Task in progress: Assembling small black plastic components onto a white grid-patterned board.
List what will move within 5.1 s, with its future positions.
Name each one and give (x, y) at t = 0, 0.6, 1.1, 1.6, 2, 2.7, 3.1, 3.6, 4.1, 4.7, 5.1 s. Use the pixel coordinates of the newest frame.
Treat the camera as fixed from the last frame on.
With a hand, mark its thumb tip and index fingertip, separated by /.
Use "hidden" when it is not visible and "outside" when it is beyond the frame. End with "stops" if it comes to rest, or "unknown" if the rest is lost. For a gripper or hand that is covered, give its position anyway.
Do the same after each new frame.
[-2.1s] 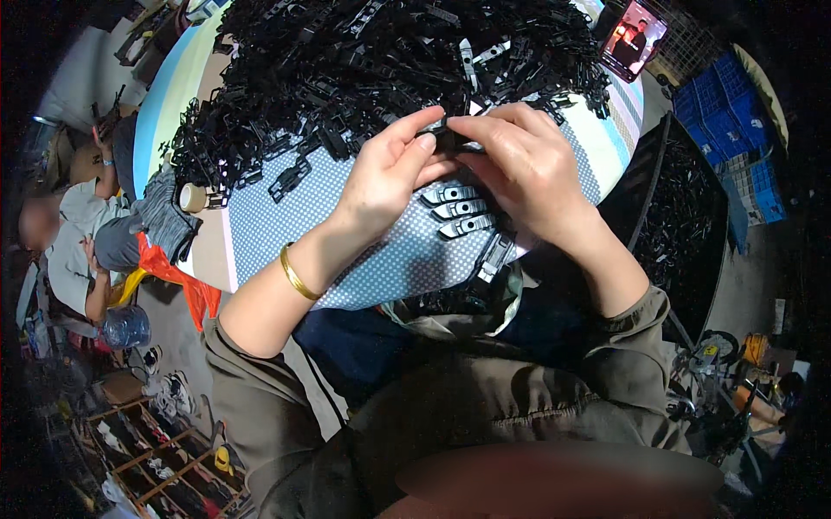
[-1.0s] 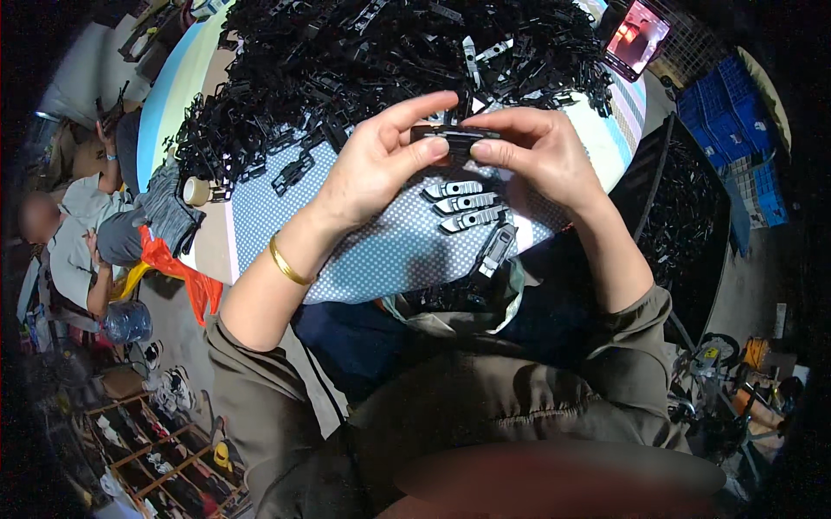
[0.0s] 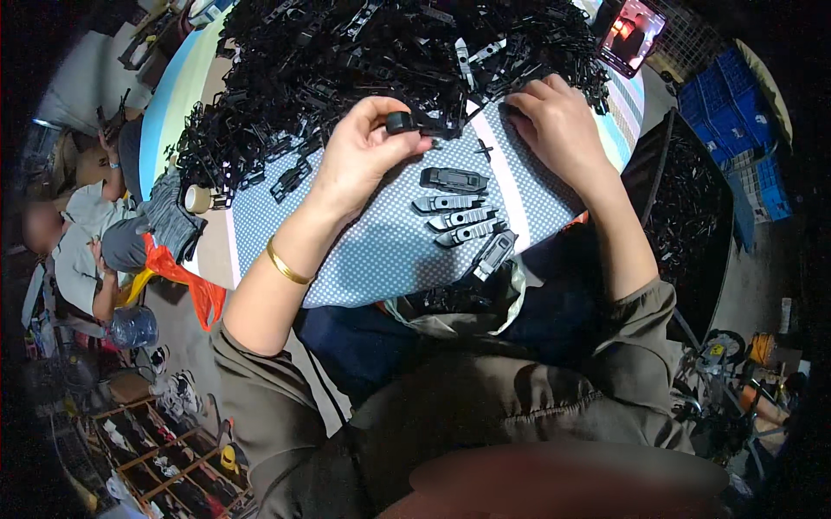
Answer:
black plastic clip assembly: (454, 180) (454, 180) (454, 180) (454, 180) (454, 180) (454, 180) (454, 180) (454, 180) (454, 180) (456, 198) (453, 212)
black plastic clip assembly: (415, 123) (440, 138) (441, 140) (445, 151) (428, 140) (438, 131) (436, 130) (445, 132) (437, 133) (454, 176) (439, 148)
black plastic clip assembly: (447, 204) (447, 204) (447, 204) (447, 204) (447, 204) (447, 204) (447, 204) (447, 204) (447, 204) (450, 213) (446, 230)
black plastic clip assembly: (458, 219) (458, 219) (458, 219) (458, 219) (458, 219) (458, 219) (458, 219) (458, 219) (458, 219) (461, 227) (462, 243)
black plastic clip assembly: (466, 234) (466, 234) (466, 234) (466, 234) (466, 234) (466, 234) (466, 234) (466, 234) (466, 234) (466, 243) (469, 259)
left hand: (413, 135)/(406, 111) (434, 148)/(434, 125) (436, 156)/(445, 130) (437, 165)/(451, 140) (417, 129)/(436, 118) (411, 121)/(428, 110) (407, 124)/(428, 110) (416, 131)/(437, 114) (425, 140)/(432, 104) (446, 190)/(466, 161) (416, 131)/(431, 128)
right hand: (518, 119)/(511, 99) (483, 131)/(472, 116) (501, 139)/(487, 118) (490, 153)/(476, 132) (473, 168)/(444, 141) (541, 78)/(533, 62) (506, 117)/(503, 80) (474, 150)/(467, 117) (455, 150)/(451, 114) (468, 86)/(470, 54) (476, 104)/(455, 76)

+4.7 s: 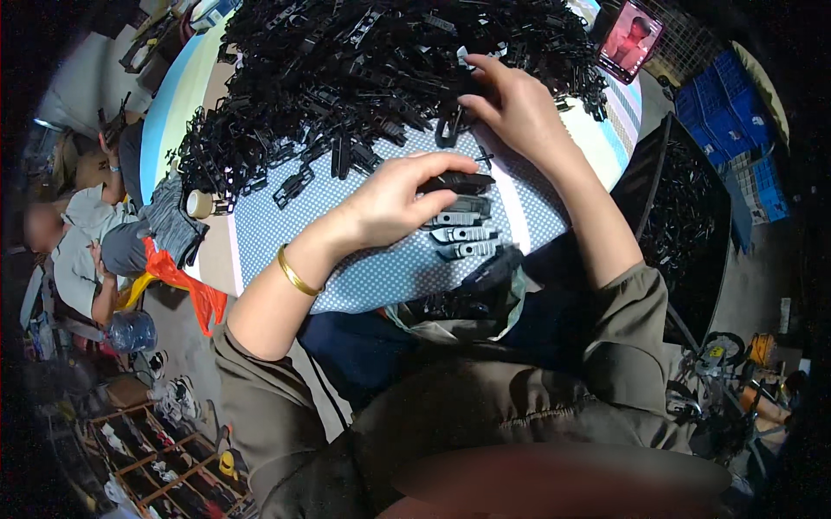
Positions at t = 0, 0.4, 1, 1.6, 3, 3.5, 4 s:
black plastic clip assembly: (458, 205) (458, 223) stops
black plastic clip assembly: (457, 183) (442, 155) (446, 163) (440, 148) (445, 207) stops
black plastic clip assembly: (453, 219) (451, 242) stops
black plastic clip assembly: hidden hidden hidden hidden (460, 125) (451, 140) (461, 113)
left hand: (448, 196)/(468, 168) (418, 138)/(433, 135) (422, 142)/(436, 149) (431, 153)/(439, 145) (450, 147)/(453, 126) (446, 141)/(449, 139) (448, 112)/(460, 101)
right hand: (469, 93)/(471, 61) (478, 111)/(457, 83) (476, 127)/(482, 104) (468, 153)/(460, 150) (489, 131)/(488, 126) (486, 144)/(478, 137) (481, 107)/(476, 108)

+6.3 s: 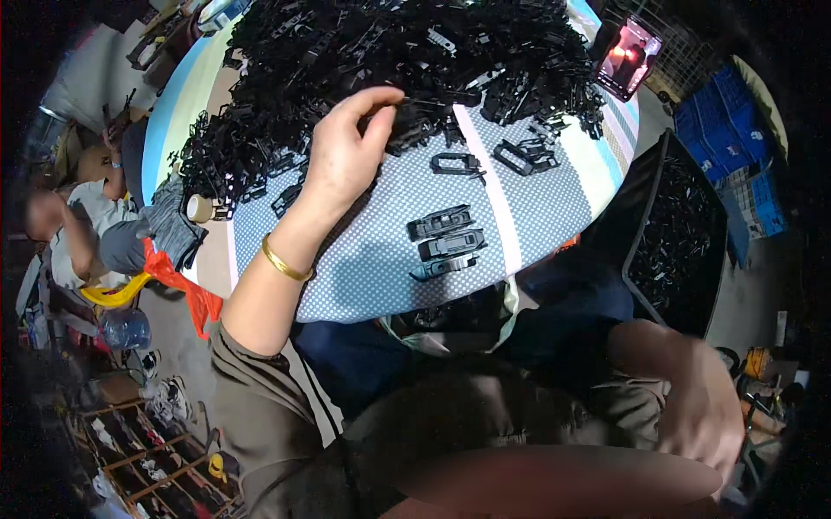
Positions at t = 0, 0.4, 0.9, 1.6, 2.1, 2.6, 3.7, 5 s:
black plastic clip assembly: (387, 114) (414, 125) (458, 160) (455, 150) (453, 154) (457, 146) (466, 134) (447, 142)
left hand: (391, 115)/(394, 100) (410, 122)/(417, 106) (446, 164)/(460, 153) (439, 147)/(453, 131) (438, 149)/(455, 134) (433, 136)/(447, 117) (432, 141)/(444, 117) (445, 152)/(442, 115)
right hand: (711, 480)/(674, 505) (548, 142)/(536, 129) (528, 117)/(522, 99) (480, 153)/(481, 127) (470, 168)/(467, 145) (482, 156)/(471, 122) (486, 144)/(484, 151) (475, 155)/(484, 139)

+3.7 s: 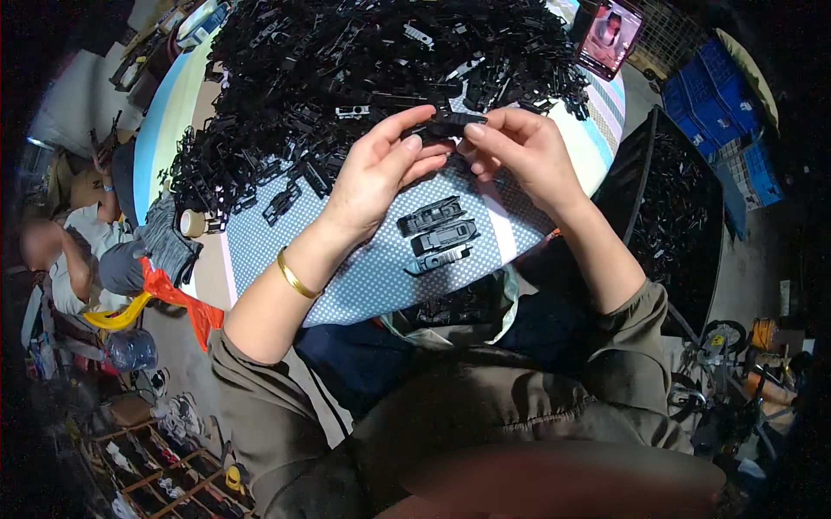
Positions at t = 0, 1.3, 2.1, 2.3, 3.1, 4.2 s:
black plastic clip assembly: (448, 126) (430, 135) (442, 193) (436, 197) stops
black plastic clip assembly: hidden hidden hidden (400, 137) (431, 148) (419, 130)
left hand: (414, 135)/(426, 111) (428, 146)/(423, 109) (439, 183)/(437, 175) (415, 150)/(412, 134) (432, 163)/(445, 115) (402, 132)/(415, 119)
right hand: (469, 134)/(467, 141) (460, 145)/(467, 129) (514, 132)/(518, 114) (509, 145)/(508, 125) (449, 147)/(450, 139) (518, 135)/(523, 127)

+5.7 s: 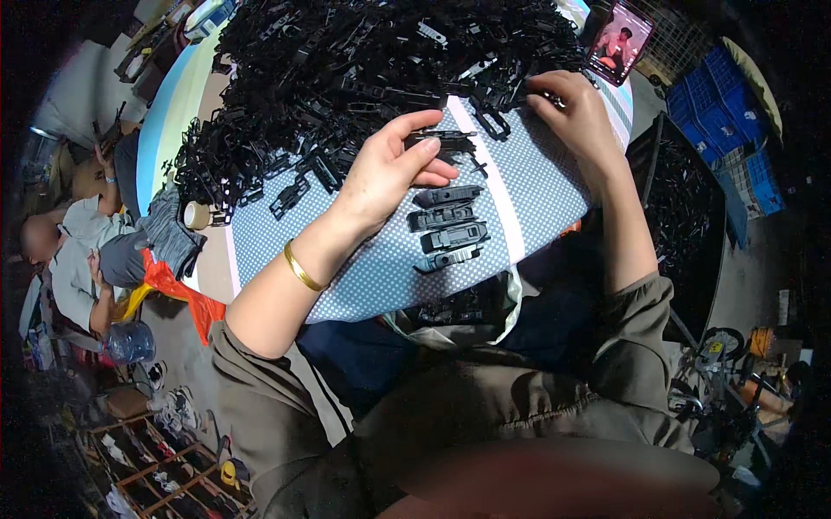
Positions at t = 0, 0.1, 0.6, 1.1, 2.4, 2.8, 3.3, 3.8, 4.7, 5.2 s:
black plastic clip assembly: (439, 140) (436, 143) (436, 139) (447, 135) (456, 139) (447, 212) (443, 220) stops
black plastic clip assembly: hidden hidden hidden hidden hidden hidden hidden (428, 115) (462, 130) (463, 140)
left hand: (435, 139)/(437, 118) (432, 139)/(434, 120) (422, 133)/(429, 120) (425, 137)/(436, 119) (449, 153)/(454, 112) (453, 184)/(460, 175) (434, 109)/(442, 91) (417, 111)/(415, 94) (443, 124)/(458, 114) (458, 136)/(466, 114)
right hand: (536, 96)/(534, 80) (524, 100)/(517, 79) (509, 99)/(508, 87) (467, 129)/(464, 118) (514, 97)/(494, 93) (484, 150)/(491, 131) (485, 154)/(476, 136) (492, 158)/(494, 142) (488, 136)/(481, 118) (483, 143)/(478, 127)

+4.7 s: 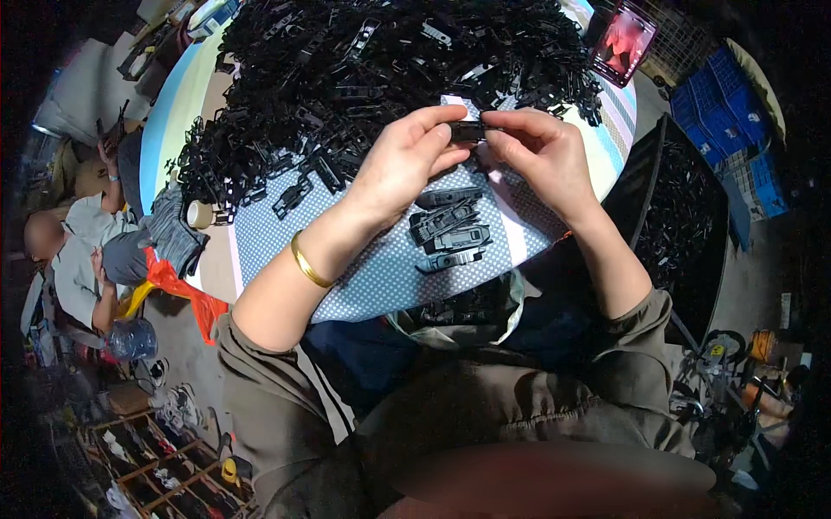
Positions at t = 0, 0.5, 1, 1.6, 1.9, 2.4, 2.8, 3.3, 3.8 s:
black plastic clip assembly: (465, 131) (466, 141) (438, 101) (462, 133) (465, 137) (468, 137) (453, 133) (467, 135) (469, 194)
left hand: (446, 125)/(461, 115) (461, 138)/(469, 115) (412, 97)/(421, 87) (441, 121)/(455, 115) (440, 129)/(456, 123) (440, 129)/(455, 121) (452, 135)/(451, 115) (466, 139)/(468, 107) (467, 180)/(467, 179)
right hand: (492, 137)/(484, 120) (487, 144)/(481, 128) (508, 122)/(517, 105) (492, 133)/(503, 63) (494, 119)/(485, 98) (496, 152)/(488, 127) (492, 163)/(476, 130) (488, 154)/(478, 132) (538, 101)/(527, 84)

